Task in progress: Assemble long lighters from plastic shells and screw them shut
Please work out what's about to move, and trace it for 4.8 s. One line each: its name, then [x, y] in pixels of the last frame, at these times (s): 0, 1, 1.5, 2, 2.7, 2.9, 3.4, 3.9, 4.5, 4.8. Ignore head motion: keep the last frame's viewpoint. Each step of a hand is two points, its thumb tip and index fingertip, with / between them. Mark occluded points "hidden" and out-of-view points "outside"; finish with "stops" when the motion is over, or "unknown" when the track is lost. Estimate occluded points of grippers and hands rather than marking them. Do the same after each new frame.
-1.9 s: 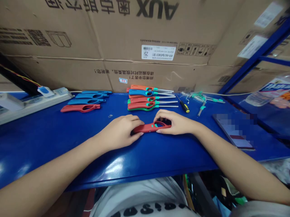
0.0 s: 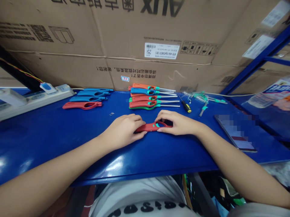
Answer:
red long lighter: [153, 127] [153, 118] [150, 122] [150, 122] [145, 116] [144, 116] [146, 122] [146, 124] [148, 125] [151, 127]
black and yellow screwdriver: [186, 107] [186, 107] [186, 107] [186, 107] [186, 107] [186, 107] [186, 107] [186, 107] [186, 107] [175, 109]
left hand: [145, 131]/[143, 128] [146, 122]/[143, 122] [148, 127]/[146, 122] [149, 128]/[148, 124] [143, 120]/[138, 123] [141, 120]/[137, 122] [145, 126]/[141, 128] [149, 123]/[141, 133] [148, 130]/[146, 126] [146, 132]/[145, 123]
right hand: [159, 131]/[155, 124] [162, 121]/[163, 120] [160, 123]/[156, 120] [160, 123]/[154, 121] [172, 113]/[168, 103] [176, 108]/[173, 108] [158, 124]/[158, 123] [161, 125]/[157, 124] [160, 126]/[159, 126] [168, 117]/[171, 118]

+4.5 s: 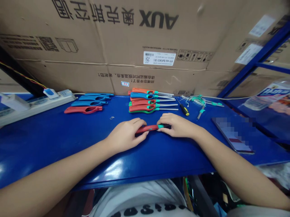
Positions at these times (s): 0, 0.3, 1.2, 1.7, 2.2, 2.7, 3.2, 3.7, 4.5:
red long lighter: [148, 128] [150, 130] [152, 135] [152, 136] [153, 135] [159, 134] stops
black and yellow screwdriver: [185, 110] [173, 113] [144, 119] [132, 116] [139, 111] [167, 102] [166, 105] [169, 103] [169, 104]
small screw: hidden hidden hidden [107, 119] [109, 116] [144, 125] [144, 127] [146, 126] [147, 127]
left hand: [147, 133]/[145, 129] [145, 135]/[145, 126] [143, 139]/[150, 134] [144, 139]/[149, 134] [146, 139]/[151, 134] [152, 139]/[155, 130] [149, 129]/[149, 127] [149, 127]/[149, 128] [150, 130]/[150, 130]
right hand: [159, 130]/[158, 129] [167, 121]/[169, 121] [142, 118]/[138, 115] [130, 117]/[126, 116] [136, 110]/[133, 109] [169, 89]/[165, 99] [168, 90]/[164, 102] [180, 84]/[168, 101] [178, 85]/[167, 102]

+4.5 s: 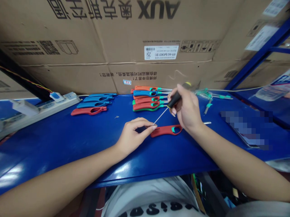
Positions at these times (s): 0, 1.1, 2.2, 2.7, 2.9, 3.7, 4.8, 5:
red long lighter: [166, 130] [163, 130] [160, 131] [161, 131] [162, 131] [163, 130] stops
black and yellow screwdriver: [174, 100] [167, 106] [160, 108] [158, 108] [157, 105] [159, 108] [160, 108] [166, 111]
small screw: [153, 125] [158, 131] [153, 131] [154, 131] [154, 131] [154, 132] hidden hidden
left hand: [156, 127]/[156, 128] [160, 136]/[160, 136] [156, 135]/[158, 129] [156, 134]/[156, 132] [156, 134]/[156, 133] stops
right hand: [184, 79]/[172, 97] [157, 117]/[161, 89] [155, 117]/[154, 95] [153, 121]/[150, 98] [154, 115]/[150, 93] [160, 111]/[150, 93] [164, 104]/[152, 94] [159, 111]/[155, 102]

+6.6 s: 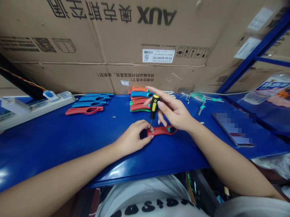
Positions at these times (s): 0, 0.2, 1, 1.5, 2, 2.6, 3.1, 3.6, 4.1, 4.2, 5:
red long lighter: [161, 131] [161, 131] [161, 130] [161, 130] [161, 130] [161, 131] [161, 131] [160, 131] [153, 130] [151, 130] [144, 98]
black and yellow screwdriver: [154, 107] [159, 110] [155, 109] [157, 111] [158, 112] [163, 111] [162, 113] [166, 116] [205, 87] [206, 78] [197, 93]
left hand: [152, 135]/[152, 134] [152, 135]/[152, 134] [152, 135]/[153, 134] [153, 135]/[154, 134] [153, 135]/[154, 134] [153, 136]/[153, 135] [153, 136]/[154, 135] [153, 135]/[153, 134] [143, 134]/[148, 125] [142, 134]/[147, 125] [139, 98]/[140, 98]
right hand: [157, 105]/[148, 94] [155, 108]/[150, 97] [157, 106]/[147, 96] [155, 109]/[150, 101] [155, 108]/[150, 98] [154, 113]/[150, 103] [157, 108]/[148, 100] [153, 113]/[147, 108] [179, 89]/[173, 80] [187, 82]/[182, 74] [190, 96]/[187, 94]

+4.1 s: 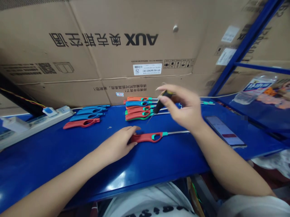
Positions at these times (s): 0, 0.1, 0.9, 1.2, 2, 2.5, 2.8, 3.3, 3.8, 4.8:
red long lighter: [148, 137] [146, 137] [139, 106] stops
black and yellow screwdriver: [161, 104] [172, 93] [184, 100] [181, 108] [180, 110] stops
blue lighter shell half: hidden hidden hidden hidden hidden hidden hidden hidden [95, 113] [146, 137]
blue lighter shell half: hidden hidden hidden hidden hidden hidden hidden hidden [95, 111] [146, 134]
left hand: [137, 142]/[142, 132] [137, 142]/[141, 133] [133, 108]/[134, 107] [134, 108]/[136, 107] [136, 110]/[137, 106] [134, 108]/[136, 105] [135, 109]/[135, 105] [104, 107]/[98, 108] [102, 111]/[100, 108] [144, 144]/[146, 130]
right hand: [161, 100]/[156, 92] [169, 92]/[165, 86] [180, 102]/[178, 100] [182, 113]/[177, 108] [175, 113]/[175, 108] [175, 114]/[175, 109] [175, 114]/[175, 109] [177, 109]/[176, 104] [176, 111]/[176, 107] [160, 136]/[158, 135]

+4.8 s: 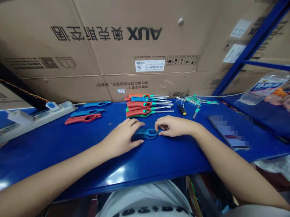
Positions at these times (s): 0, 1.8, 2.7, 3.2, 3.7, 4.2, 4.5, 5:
blue lighter shell half: [146, 134] [153, 139] [153, 139] [148, 139] stops
lighter nozzle with wires: hidden [196, 112] [202, 115] [185, 114] [162, 112] [153, 125] [154, 129] [156, 136]
left hand: [143, 141]/[146, 128] [145, 144]/[146, 135] [144, 144]/[145, 138] [137, 142]/[139, 138] [138, 141]/[137, 137] [137, 136]/[143, 127] [139, 136]/[144, 132] [140, 137]/[143, 137]
right hand: [160, 135]/[158, 134] [196, 107]/[204, 111] [197, 110]/[198, 107] unknown

